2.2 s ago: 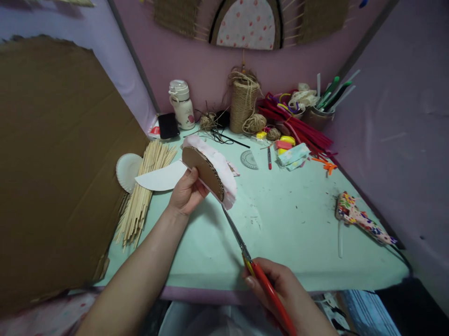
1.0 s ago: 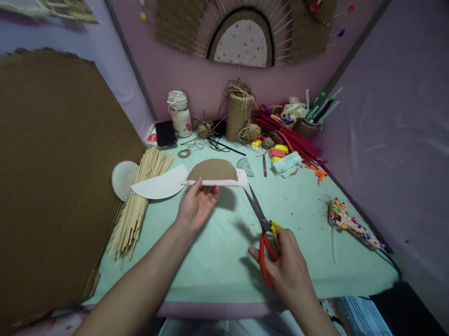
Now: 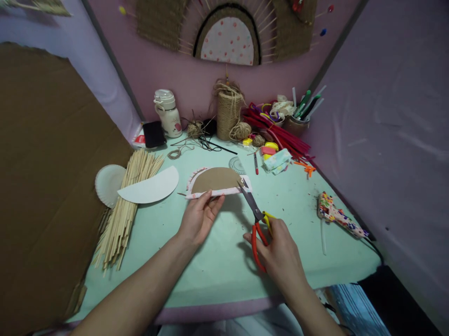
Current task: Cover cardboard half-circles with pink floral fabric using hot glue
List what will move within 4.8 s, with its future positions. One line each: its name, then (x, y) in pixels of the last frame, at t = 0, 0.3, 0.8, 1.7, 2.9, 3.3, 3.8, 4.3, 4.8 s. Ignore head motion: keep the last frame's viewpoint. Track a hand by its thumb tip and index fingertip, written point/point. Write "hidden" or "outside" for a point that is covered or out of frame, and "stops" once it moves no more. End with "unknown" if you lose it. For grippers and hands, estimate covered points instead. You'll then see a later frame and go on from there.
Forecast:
large cardboard half-circle with pink floral fabric: (217, 181) (219, 183) (219, 184) (228, 224) (224, 201) (219, 196) stops
scissors with red and yellow handles: (258, 217) (259, 216) (261, 217) (297, 218) (286, 206) (288, 225) stops
left hand: (211, 191)/(209, 186) (212, 193)/(211, 185) (214, 195)/(212, 185) (231, 209)/(233, 203) (220, 199)/(222, 187) (213, 195)/(215, 181) (215, 196)/(219, 183) stops
right hand: (249, 230)/(259, 222) (250, 227)/(261, 224) (256, 227)/(264, 233) (283, 228)/(291, 227) (264, 214)/(269, 213) (290, 235)/(293, 228) (291, 237)/(296, 231) (291, 239)/(298, 235) (292, 239)/(298, 235)

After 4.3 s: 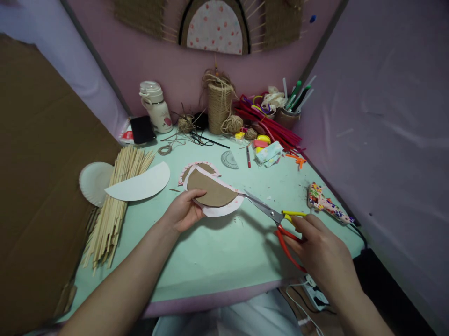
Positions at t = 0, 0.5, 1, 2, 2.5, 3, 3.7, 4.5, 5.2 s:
large cardboard half-circle with pink floral fabric: (212, 192) (212, 192) (212, 192) (213, 194) (214, 200) (215, 212) (215, 212) (212, 186) (222, 230)
scissors with red and yellow handles: (278, 218) (278, 219) (278, 220) (292, 223) (283, 225) (279, 234) (277, 238) (266, 194) (264, 193)
left hand: (207, 191)/(211, 179) (207, 192)/(210, 178) (207, 192)/(210, 178) (206, 192)/(212, 181) (206, 195)/(215, 186) (208, 203)/(221, 193) (208, 204)/(222, 192) (210, 189)/(207, 171) (198, 184)/(216, 189)
right hand: (280, 228)/(287, 224) (280, 229)/(288, 225) (282, 229)/(290, 231) (291, 232)/(304, 238) (278, 239)/(287, 224) (279, 244)/(285, 233) (278, 245)/(286, 245) (265, 198)/(268, 191) (230, 200)/(228, 197)

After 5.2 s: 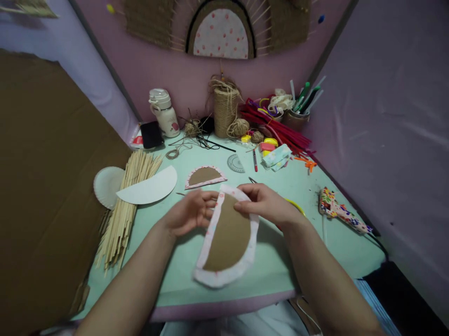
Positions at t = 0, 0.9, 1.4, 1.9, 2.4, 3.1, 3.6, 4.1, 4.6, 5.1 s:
large cardboard half-circle with pink floral fabric: (229, 236) (235, 242) (232, 246) (228, 235) (224, 228) (225, 226) (222, 222) (219, 219) (227, 222) (229, 225)
left hand: (204, 189)/(223, 193) (237, 225)/(242, 217) (239, 222)/(244, 213) (236, 215)/(238, 203) (228, 207)/(224, 188) (226, 201)/(220, 189) (224, 202)/(209, 177) (220, 198)/(219, 185) (227, 205)/(228, 197) (224, 209)/(228, 198)
right hand: (237, 205)/(234, 203) (226, 199)/(218, 204) (226, 203)/(217, 203) (228, 213)/(222, 187) (234, 196)/(226, 197) (237, 196)/(232, 185) (232, 195)/(228, 196) (230, 198)/(223, 189) (233, 189)/(233, 192) (269, 192)/(269, 187)

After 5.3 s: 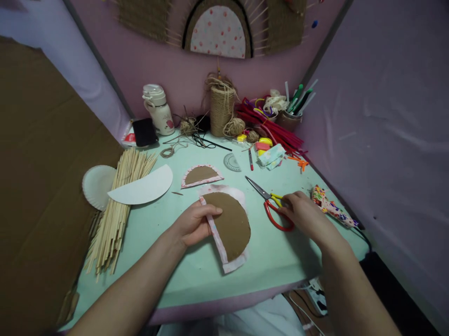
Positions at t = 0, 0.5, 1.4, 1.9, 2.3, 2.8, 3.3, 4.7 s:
large cardboard half-circle with pink floral fabric: (229, 226) (229, 228) (233, 242) (233, 242) (234, 241) (235, 243) (237, 245) (238, 247)
scissors with red and yellow handles: (269, 197) (270, 198) (280, 236) (281, 238) (282, 239) (285, 241) stops
left hand: (223, 211)/(227, 202) (222, 210)/(228, 203) (225, 221)/(236, 212) (226, 220)/(234, 212) (227, 221)/(235, 212) (228, 224)/(238, 215) (231, 228)/(240, 221) (233, 219)/(242, 220)
right hand: (280, 204)/(282, 203) (278, 208)/(282, 210) (282, 282)/(280, 256) (280, 281)/(286, 264) (286, 274)/(288, 268) (293, 267)/(295, 274) (295, 276)/(293, 268) (292, 271)/(294, 267)

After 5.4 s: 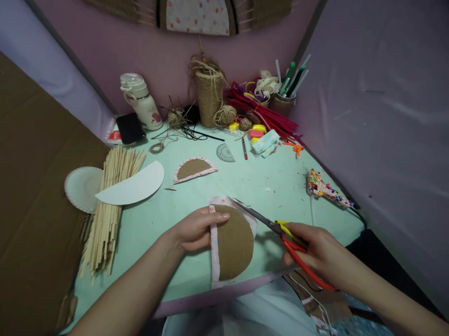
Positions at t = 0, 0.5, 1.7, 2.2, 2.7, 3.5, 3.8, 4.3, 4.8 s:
left hand: (229, 217)/(238, 218) (230, 217)/(237, 219) (234, 223)/(241, 224) (235, 222)/(240, 226) (234, 215)/(237, 222) (236, 218)/(238, 229) (236, 219)/(238, 230) (237, 215)/(241, 223) (238, 219)/(239, 228)
right hand: (282, 249)/(290, 252) (287, 248)/(291, 255) (276, 253)/(290, 247) (285, 249)/(290, 252) (283, 250)/(291, 252) (282, 256)/(288, 252) (282, 252)/(291, 255) (282, 252)/(290, 254) (275, 258)/(287, 249)

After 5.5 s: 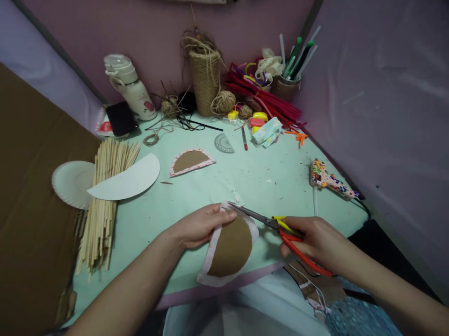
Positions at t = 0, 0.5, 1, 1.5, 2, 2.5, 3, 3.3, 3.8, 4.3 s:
large cardboard half-circle with pink floral fabric: (230, 246) (231, 246) (230, 248) (229, 249) (230, 250) (229, 249) (230, 236) (231, 228) (228, 214) (223, 212)
scissors with red and yellow handles: (274, 224) (275, 224) (270, 222) (269, 219) (269, 221) (268, 221) (264, 174) (261, 172) stops
left hand: (237, 214)/(238, 225) (238, 212)/(239, 224) (239, 215)/(241, 222) (240, 217)/(243, 223) (240, 217)/(246, 224) (242, 218)/(249, 224) (229, 200)/(232, 200) (231, 206)/(234, 199) (231, 210)/(231, 192) (221, 203)/(223, 182)
right hand: (279, 240)/(289, 246) (281, 241)/(290, 245) (276, 245)/(286, 239) (271, 243)/(287, 236) (273, 240)/(285, 240) (271, 238)/(283, 241) (267, 184)/(273, 183) (252, 199)/(248, 186) (271, 192)/(268, 191) (329, 184)/(324, 172)

